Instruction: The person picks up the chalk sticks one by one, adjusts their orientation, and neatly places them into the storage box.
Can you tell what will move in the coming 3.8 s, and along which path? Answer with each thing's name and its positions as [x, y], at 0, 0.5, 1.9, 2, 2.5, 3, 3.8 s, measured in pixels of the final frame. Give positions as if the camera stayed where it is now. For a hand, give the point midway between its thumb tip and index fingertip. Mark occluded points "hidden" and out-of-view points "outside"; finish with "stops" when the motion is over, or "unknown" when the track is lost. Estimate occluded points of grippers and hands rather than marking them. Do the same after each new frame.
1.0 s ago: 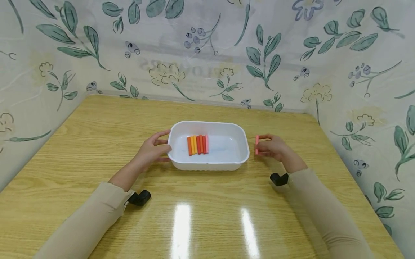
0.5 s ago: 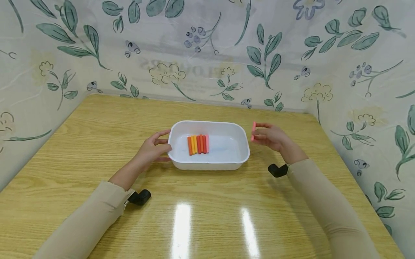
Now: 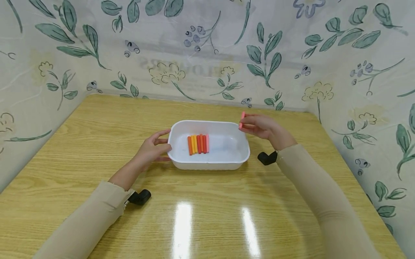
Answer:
pink chalk stick: [242, 121] [226, 118] [212, 140] [212, 141] stops
right hand: [229, 119] [215, 117] [201, 141] [201, 142] [201, 141] [205, 128] unknown

